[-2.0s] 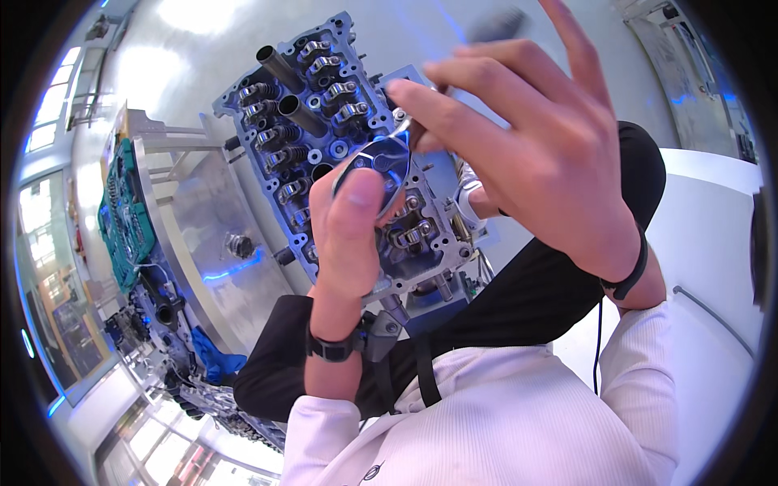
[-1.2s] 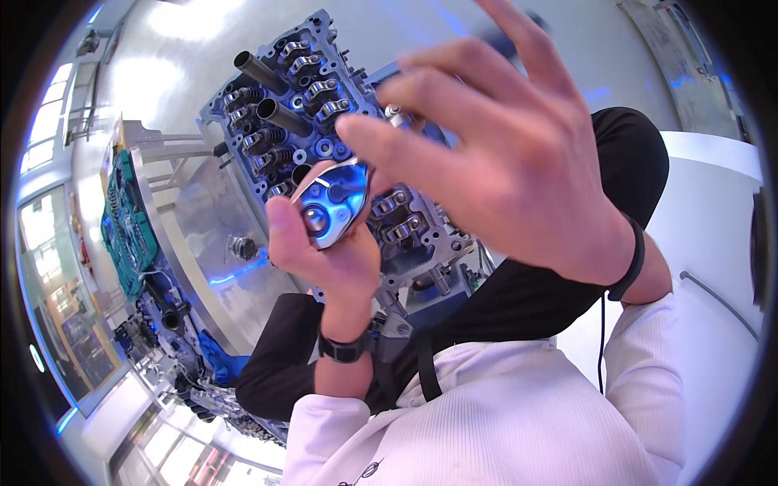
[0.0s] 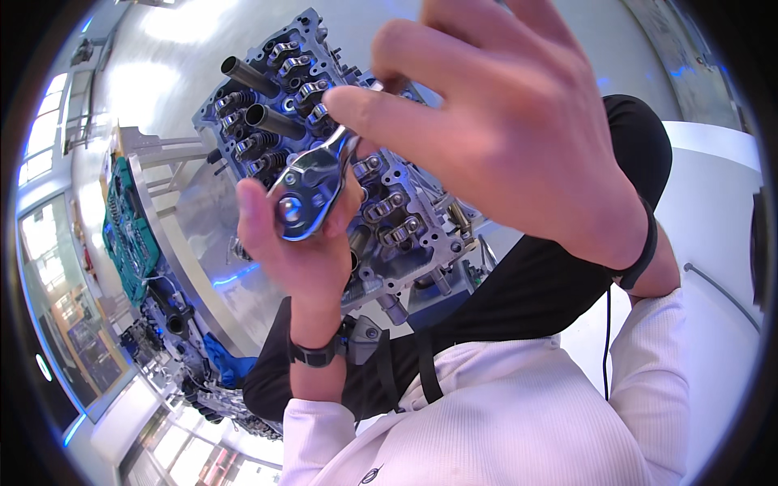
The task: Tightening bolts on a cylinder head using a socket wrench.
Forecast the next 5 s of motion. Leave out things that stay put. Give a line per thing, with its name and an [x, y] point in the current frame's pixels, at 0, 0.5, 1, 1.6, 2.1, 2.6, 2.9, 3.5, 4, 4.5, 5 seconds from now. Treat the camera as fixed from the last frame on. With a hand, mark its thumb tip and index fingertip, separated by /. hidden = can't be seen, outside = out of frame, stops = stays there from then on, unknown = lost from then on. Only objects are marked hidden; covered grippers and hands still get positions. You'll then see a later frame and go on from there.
chrome ratchet socket wrench with extension and dark grip: [333, 158] [337, 168] [337, 166] [334, 208] [328, 200] [364, 193] [362, 148] [409, 171] [417, 151] [409, 137] [420, 139]
left hand: [241, 180]/[322, 200] [241, 190]/[314, 205] [269, 170]/[308, 167] [236, 197]/[314, 206] [229, 199]/[293, 177] [256, 158]/[312, 175] [268, 154]/[351, 175] [370, 170]/[402, 176] [411, 154]/[427, 185] [407, 138]/[421, 175] [379, 137]/[421, 156]
right hand: [405, 162]/[405, 133] [414, 180]/[378, 126] [406, 170]/[418, 143] [415, 173]/[410, 159] [419, 140]/[397, 114] [400, 218]/[400, 162] [406, 131]/[390, 97] [439, 175]/[404, 124] [434, 162]/[400, 110] [450, 158]/[402, 114] [448, 144]/[423, 104]

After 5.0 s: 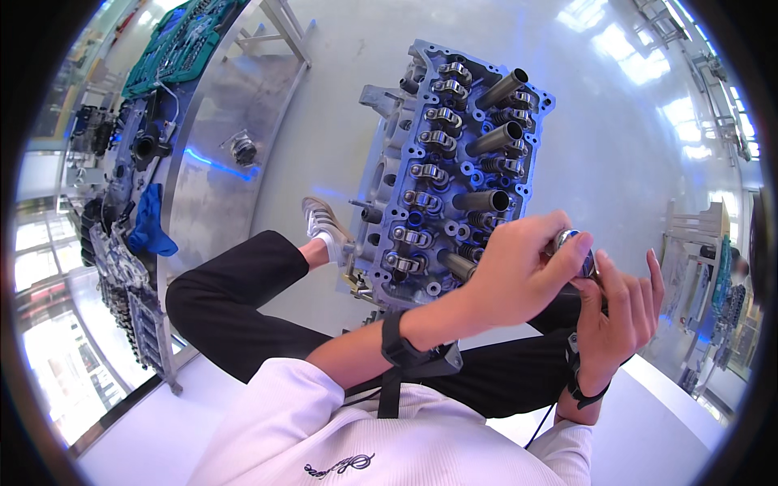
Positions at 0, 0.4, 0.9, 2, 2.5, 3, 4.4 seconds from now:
chrome ratchet socket wrench with extension and dark grip: [586, 260] [586, 265] [588, 263] [605, 247] [608, 245] [615, 246] [594, 279]
left hand: [584, 244]/[569, 262] [584, 260]/[563, 281] [587, 243]/[570, 264] [602, 265]/[576, 267] [610, 260]/[581, 267] [611, 244]/[586, 259] [617, 261]/[574, 276]
right hand: [590, 273]/[604, 251] [591, 269]/[614, 243] [577, 278]/[605, 249] [625, 244]/[619, 220] [624, 254]/[624, 239] [627, 273]/[629, 255] [581, 308]/[592, 299]

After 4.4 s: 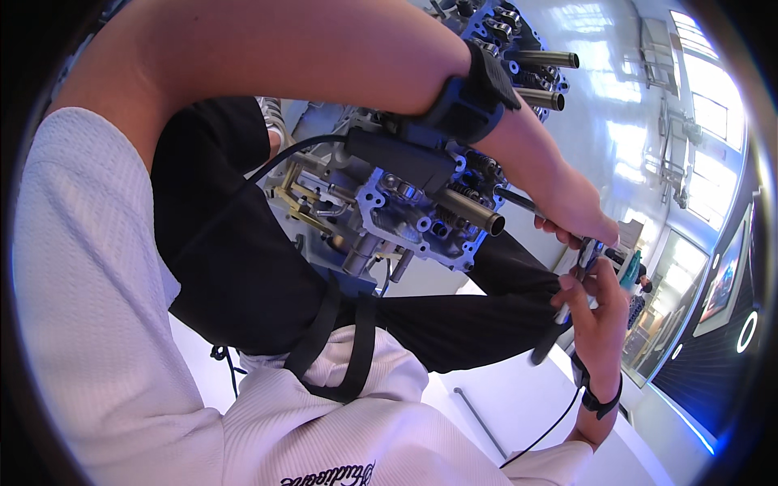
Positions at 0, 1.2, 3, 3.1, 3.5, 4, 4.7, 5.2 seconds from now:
chrome ratchet socket wrench with extension and dark grip: [587, 258] [578, 261] [597, 233] [593, 238] [591, 243] [581, 255] [593, 209] [574, 247]
left hand: [613, 251]/[567, 248] [613, 243]/[565, 242] [589, 225]/[562, 225] [590, 219]/[563, 223] [587, 231]/[560, 231] [586, 217]/[556, 235] [590, 204]/[552, 229] [590, 211]/[558, 234]
right hand: [572, 278]/[580, 273] [557, 290]/[568, 260] [592, 269]/[611, 235] [568, 291]/[595, 250] [592, 263]/[596, 245] [532, 331]/[566, 284] [593, 218]/[612, 176] [533, 332]/[580, 276]

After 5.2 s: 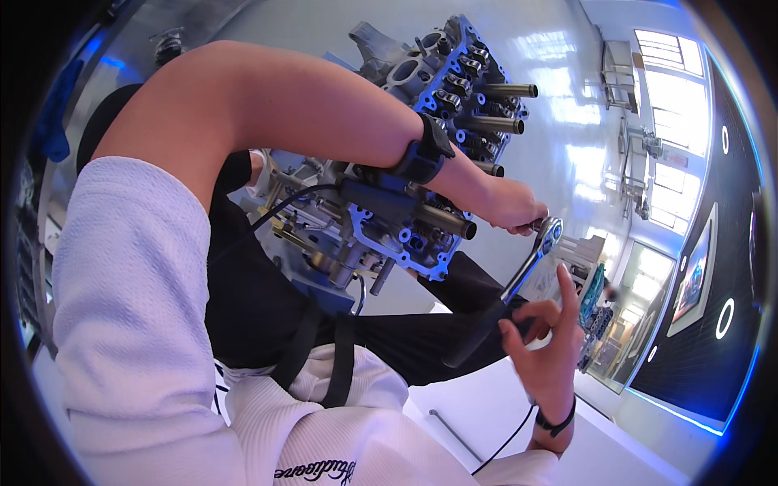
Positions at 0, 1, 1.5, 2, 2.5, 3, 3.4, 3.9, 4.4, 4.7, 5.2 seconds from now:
chrome ratchet socket wrench with extension and dark grip: [540, 249] [560, 208] [551, 250] [556, 245] [544, 254] [540, 248] [527, 256] [549, 235] [551, 239] [542, 246] [560, 213]
left hand: [552, 218]/[524, 241] [548, 210]/[517, 238] [545, 225]/[515, 245] [540, 226]/[514, 239] [551, 221]/[520, 236] [548, 210]/[531, 234] [517, 233]/[529, 226] [519, 237]/[533, 235] [528, 240]/[528, 231] [531, 234]/[527, 232] [493, 67]/[502, 73]
right hand: [510, 327]/[548, 272] [549, 217]/[570, 169] [528, 296]/[576, 239] [551, 267]/[566, 241] [520, 300]/[523, 293] [525, 296]/[538, 273] [492, 311]/[505, 289] [570, 243]/[588, 216] [532, 278]/[575, 240] [480, 355]/[512, 284] [537, 206]/[566, 159]

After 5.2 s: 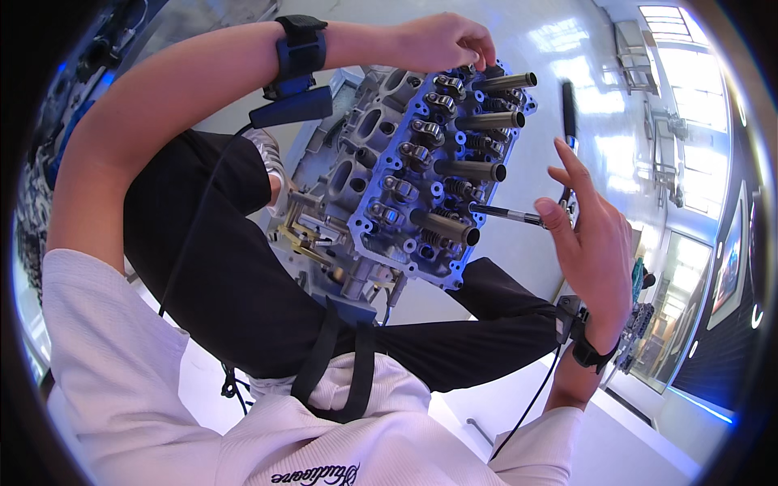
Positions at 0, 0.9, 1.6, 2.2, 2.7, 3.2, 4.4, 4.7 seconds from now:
chrome ratchet socket wrench with extension and dark grip: [564, 207] [557, 221] [550, 215] [557, 217] [570, 231] [524, 226] [555, 234] [561, 227]
left hand: [480, 63]/[491, 67] [432, 44]/[443, 47] [411, 45]/[420, 50] [409, 60]/[413, 60] [403, 60]/[410, 61] [382, 60]/[392, 60] [448, 79]/[451, 78] [448, 80]/[450, 79]
right hand: [537, 202]/[565, 147] [546, 182]/[575, 130] [531, 198]/[577, 127] [521, 234]/[583, 162] [544, 229]/[599, 172] [532, 252]/[567, 200] [547, 271]/[544, 265] [559, 249]/[558, 247]

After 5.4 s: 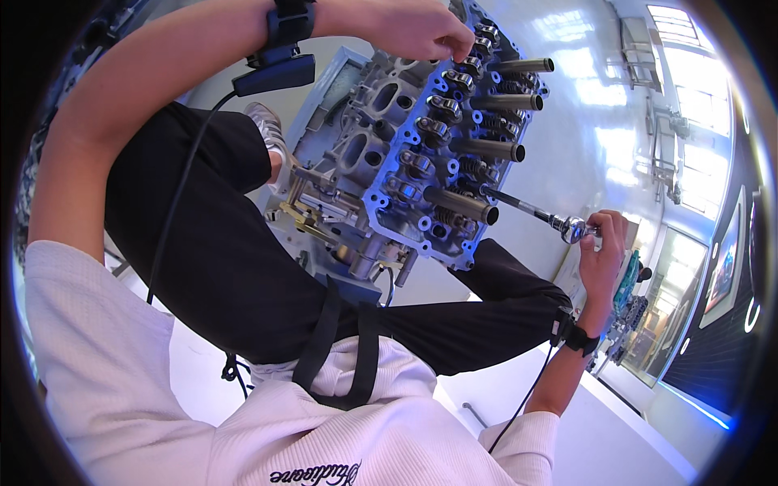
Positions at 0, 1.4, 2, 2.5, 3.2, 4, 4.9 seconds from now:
chrome ratchet socket wrench with extension and dark grip: [573, 230] [579, 219] [573, 219] [557, 219] [623, 245] [582, 116] [568, 82]
left hand: [444, 53]/[452, 56] [466, 53]/[460, 58] [470, 64]/[474, 68] [432, 28]/[437, 28] [429, 78]/[428, 73] [471, 79]/[497, 84] [532, 84]/[543, 73]
right hand: [583, 223]/[595, 223] [578, 229]/[583, 251] [570, 234]/[575, 261] [540, 228]/[566, 213] [606, 230]/[626, 232] [567, 109]/[588, 108] [545, 74]/[567, 48]

